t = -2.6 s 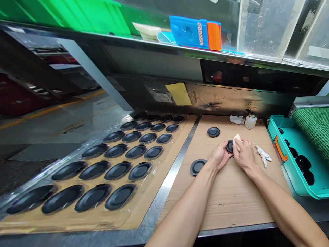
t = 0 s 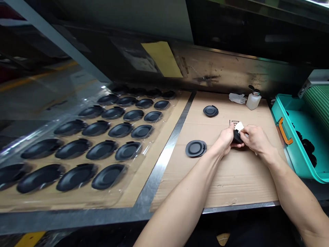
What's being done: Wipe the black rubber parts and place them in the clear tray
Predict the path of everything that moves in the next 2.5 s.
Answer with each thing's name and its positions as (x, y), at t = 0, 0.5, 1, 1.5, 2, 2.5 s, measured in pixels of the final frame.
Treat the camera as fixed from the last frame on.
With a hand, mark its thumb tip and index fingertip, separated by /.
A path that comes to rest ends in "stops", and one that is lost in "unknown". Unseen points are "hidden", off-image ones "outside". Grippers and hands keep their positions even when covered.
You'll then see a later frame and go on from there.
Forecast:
black round rubber part: (237, 137) (234, 133) (239, 139) (238, 139) (238, 140) (232, 133)
right hand: (242, 133)/(241, 136) (243, 128)/(242, 131) (241, 132)/(240, 136) (240, 133)/(240, 136) (241, 133)/(241, 138) (246, 126)/(244, 129)

